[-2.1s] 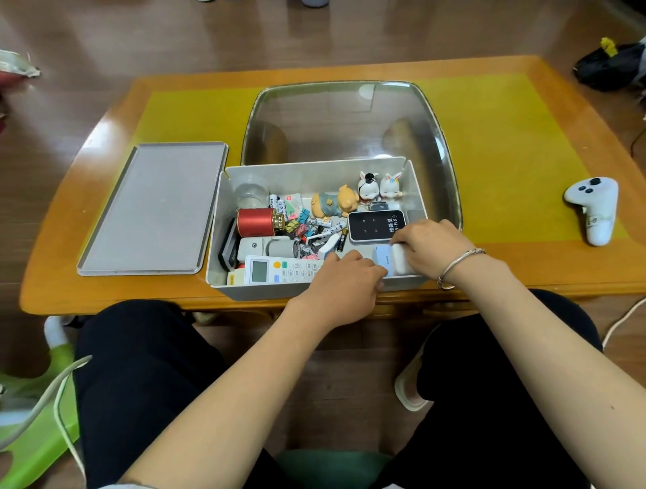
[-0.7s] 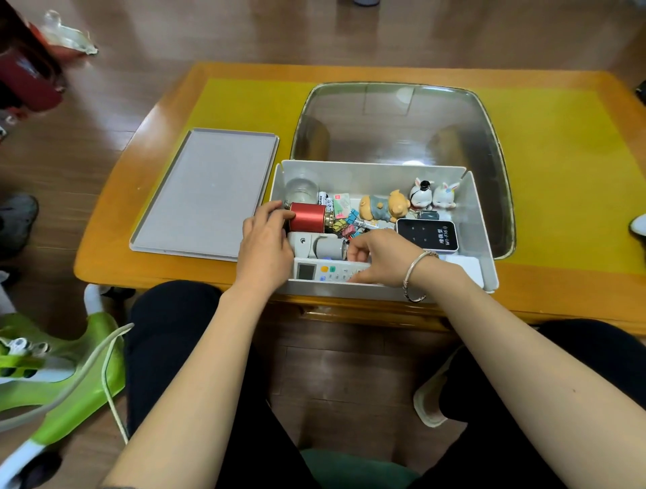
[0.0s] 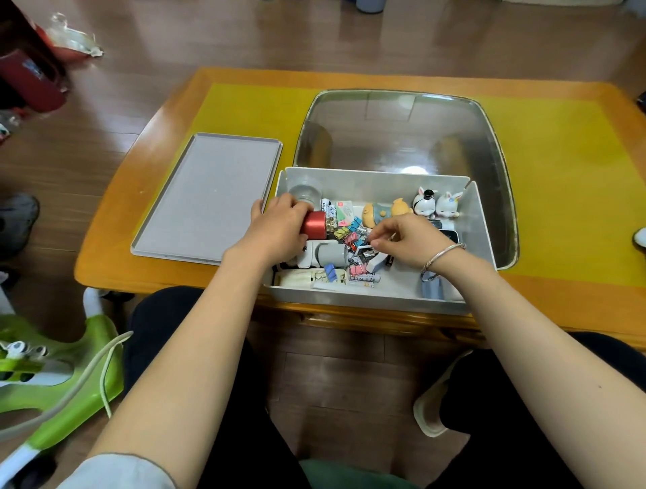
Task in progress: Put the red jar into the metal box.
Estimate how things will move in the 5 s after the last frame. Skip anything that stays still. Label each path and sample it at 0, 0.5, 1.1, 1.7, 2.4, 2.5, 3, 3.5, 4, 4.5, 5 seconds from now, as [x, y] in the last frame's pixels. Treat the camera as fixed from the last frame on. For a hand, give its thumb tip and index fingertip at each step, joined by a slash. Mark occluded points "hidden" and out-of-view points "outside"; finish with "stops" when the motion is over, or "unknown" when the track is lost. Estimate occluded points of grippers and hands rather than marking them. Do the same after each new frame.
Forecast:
red jar with gold lid: [316, 225] [313, 224] [407, 189] [405, 196] [398, 188] [395, 190] [370, 189] [344, 204] [351, 201] stops
small transparent round container: [304, 197] [304, 197] [304, 197] [304, 197] [304, 197] [304, 197] [304, 197] [304, 197] [304, 197] [304, 197] [321, 199]
left hand: [304, 233]/[310, 207] [311, 248]/[305, 212] [338, 212]/[362, 190] [345, 223]/[351, 211] [368, 230]/[355, 211] [372, 237]/[350, 221] [362, 254]/[335, 233] [365, 254]/[347, 231] [351, 211]/[345, 185] [352, 211]/[349, 188] [304, 207]/[320, 188]
right hand: [370, 242]/[366, 240] [364, 210]/[352, 203] [405, 179]/[412, 175] [404, 186]/[411, 178] [396, 179]/[404, 170] [394, 181]/[400, 169] [373, 192]/[380, 171] [360, 206]/[338, 183] [385, 217]/[371, 222] [392, 232]/[374, 230] [373, 215]/[357, 215]

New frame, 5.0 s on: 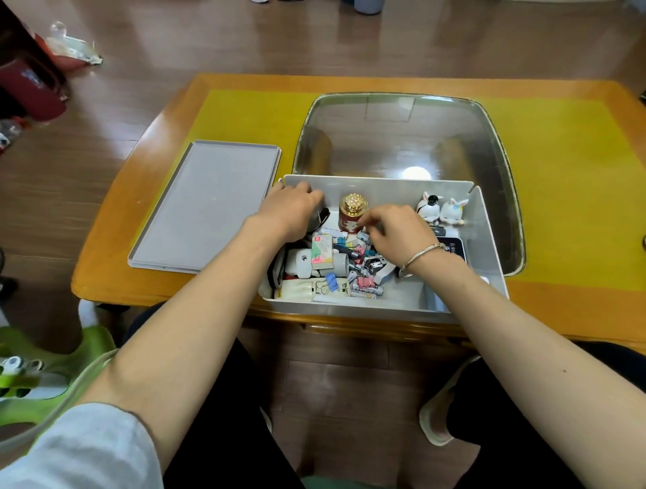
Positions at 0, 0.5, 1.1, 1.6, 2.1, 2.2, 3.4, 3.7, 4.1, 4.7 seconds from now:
small transparent round container: [319, 210] [345, 213] [403, 255] stops
transparent round lid: hidden [352, 213] [404, 252] stops
small pink and green carton: [322, 251] [322, 251] [322, 251] [322, 251] [320, 264] [321, 264] [328, 208] [328, 205] [331, 206] [330, 216]
black pen: [322, 218] [322, 217] [323, 216] [324, 208] [318, 236] [320, 237] [347, 242] stops
left hand: [304, 215]/[320, 195] [334, 224]/[349, 174] [317, 227]/[321, 209] [316, 216]/[317, 211] [310, 219]/[333, 210] [314, 228]/[332, 221] [338, 241]/[333, 229] [341, 240]/[331, 226] [334, 225]/[329, 210] [331, 234]/[328, 221]
right hand: [374, 223]/[358, 223] [377, 199]/[370, 195] [387, 211]/[381, 218] [386, 214]/[375, 217] [320, 270]/[324, 244] [315, 280]/[319, 242] [334, 195]/[328, 195] [340, 202]/[334, 196] [343, 197]/[338, 199] [345, 206]/[348, 192]

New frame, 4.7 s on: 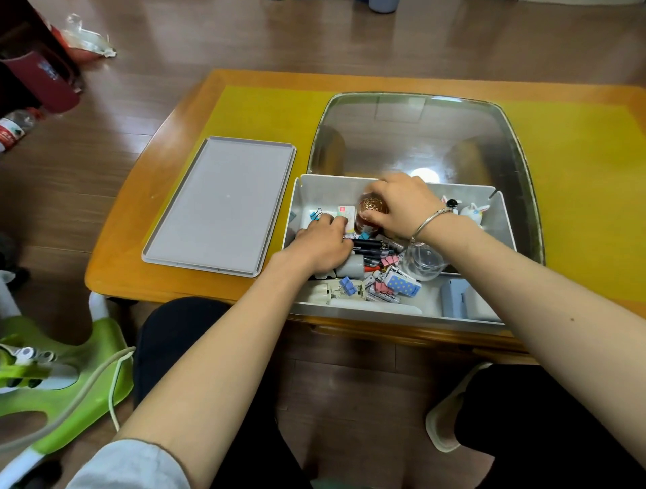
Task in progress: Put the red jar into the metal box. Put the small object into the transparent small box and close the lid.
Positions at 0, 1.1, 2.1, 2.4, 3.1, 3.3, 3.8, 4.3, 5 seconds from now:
small transparent round container: [424, 260] [424, 260] [424, 260] [424, 260] [424, 260] [424, 260] [426, 265] [400, 250] [400, 258]
black pen: [365, 243] [363, 233] [368, 243] [367, 243] [364, 252] [374, 269] stops
left hand: [346, 236]/[343, 222] [355, 235]/[346, 217] [354, 238]/[348, 241] [354, 241]/[347, 234] [352, 244]/[344, 234] [356, 243]/[346, 229] [370, 267]/[369, 235] [400, 254]/[384, 224] [395, 255]/[390, 227]
right hand: [363, 208]/[365, 194] [375, 210]/[363, 194] [374, 212]/[364, 195] [366, 212]/[366, 197] [399, 210]/[401, 188] [421, 229]/[422, 212] [413, 279]/[417, 236] [394, 263]/[390, 211] [396, 277]/[393, 222]

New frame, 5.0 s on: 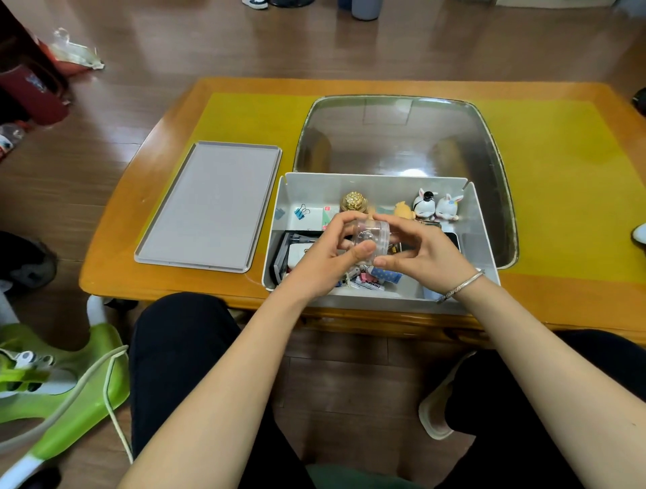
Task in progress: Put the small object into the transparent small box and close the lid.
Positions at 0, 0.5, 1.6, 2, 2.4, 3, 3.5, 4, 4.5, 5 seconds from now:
small transparent round container: [369, 238] [364, 233] [360, 229] [354, 232] [316, 224] [264, 209] [256, 213] [263, 216] [265, 216] [289, 214]
transparent round lid: [384, 238] [374, 230] [369, 225] [379, 229] [427, 228] [427, 235] [428, 241] stops
blue binder clip: [301, 212] [301, 212] [301, 212] [301, 212] [301, 212] [301, 212] hidden hidden hidden [327, 219]
left hand: [372, 242]/[368, 217] [365, 224]/[361, 207] [352, 206]/[360, 213] [343, 198]/[354, 220] [328, 216]/[306, 199] [287, 218]/[246, 189] [279, 223]/[238, 200] [283, 227]/[243, 202] [285, 228]/[245, 200] [297, 232]/[270, 189]
right hand: [374, 262]/[370, 212] [367, 207]/[357, 220] [357, 223]/[351, 205] [362, 254]/[366, 208] [412, 246]/[427, 224] [377, 238]/[376, 229] [357, 236]/[343, 246] [318, 211]/[311, 204] [314, 212]/[304, 214] [338, 220]/[337, 218]

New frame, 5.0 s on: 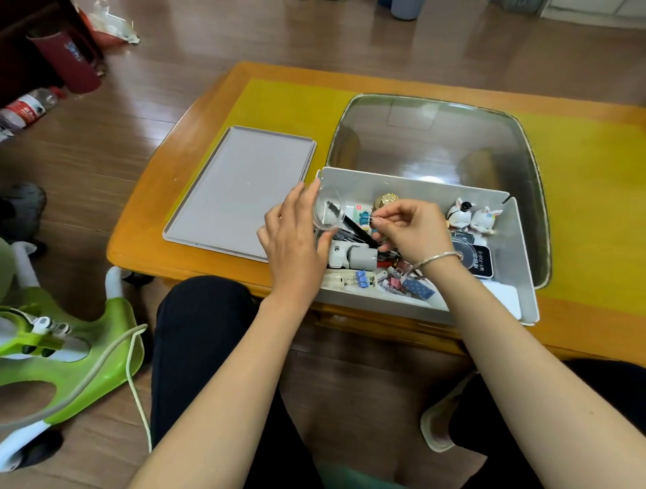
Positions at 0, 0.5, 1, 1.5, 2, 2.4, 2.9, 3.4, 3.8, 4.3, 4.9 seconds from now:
small transparent round container: [327, 210] [368, 237] [339, 210] [326, 206] [338, 215] [344, 219] [354, 223] [371, 229] [390, 239] [393, 244] [397, 243]
blue binder clip: [364, 219] [397, 235] [359, 226] [321, 217] [332, 226] [340, 230] [351, 234] [374, 243] [392, 250] [396, 254] [398, 251]
teal binder clip: hidden hidden hidden hidden [400, 238] [420, 267] [415, 267] [432, 254] [435, 246] [406, 244] [402, 243]
yellow binder clip: hidden hidden hidden hidden hidden hidden hidden [441, 264] [443, 261] [417, 255] [426, 226]
left hand: [332, 228]/[312, 182] [376, 255]/[360, 209] [359, 218]/[327, 196] [344, 224]/[308, 192] [355, 231]/[323, 188] [362, 231]/[330, 193] [372, 236]/[342, 197] [376, 254]/[366, 205] [397, 262]/[388, 214] [399, 267]/[391, 217] [408, 267]/[390, 225]
right hand: [375, 221]/[373, 219] [410, 234]/[409, 227] [414, 236]/[407, 226] [380, 248]/[376, 238] [409, 233]/[407, 228] [436, 232]/[436, 234] [416, 256]/[421, 257] [437, 246]/[439, 251] [442, 242]/[443, 243] [413, 239]/[412, 234] [440, 227]/[441, 219]

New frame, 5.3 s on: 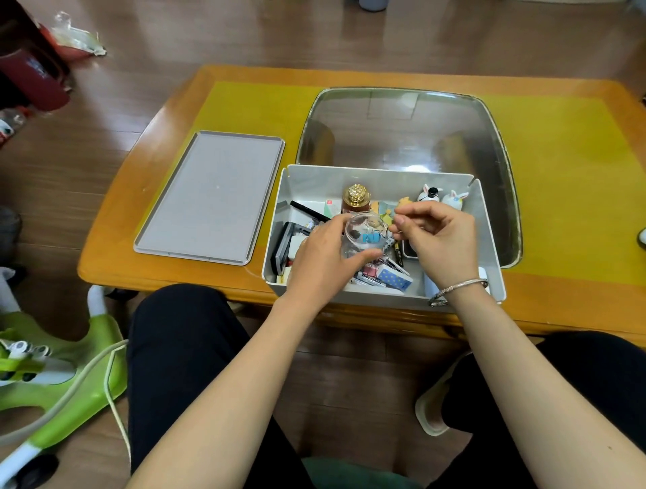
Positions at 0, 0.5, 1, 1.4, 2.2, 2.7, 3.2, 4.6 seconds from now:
small transparent round container: [366, 234] [369, 237] [339, 210] [335, 213] [317, 210] [305, 204] [322, 210] [348, 225]
blue binder clip: [366, 239] [372, 244] [342, 218] [346, 215] [325, 212] [311, 215] [329, 215] [355, 232]
teal binder clip: [372, 236] [375, 239] [347, 208] [343, 209] [320, 207] [314, 201] [332, 212] [357, 228]
yellow binder clip: [387, 219] [362, 242] [331, 220] [335, 221] [310, 216] [300, 212] [317, 219] hidden
pink binder clip: [370, 270] [370, 270] [370, 270] [370, 270] [370, 270] [363, 274] [380, 257] [340, 223]
left hand: [381, 251]/[356, 217] [378, 258]/[360, 212] [357, 222]/[324, 199] [354, 227]/[321, 201] [335, 225]/[303, 189] [325, 216]/[282, 182] [339, 219]/[304, 189] [365, 244]/[342, 210]
right hand: [397, 218]/[397, 210] [386, 218]/[380, 202] [401, 239]/[395, 235] [360, 235]/[371, 237] [377, 247]/[385, 251] [363, 263]/[363, 262] [370, 237]/[380, 243] [388, 203]/[372, 187]

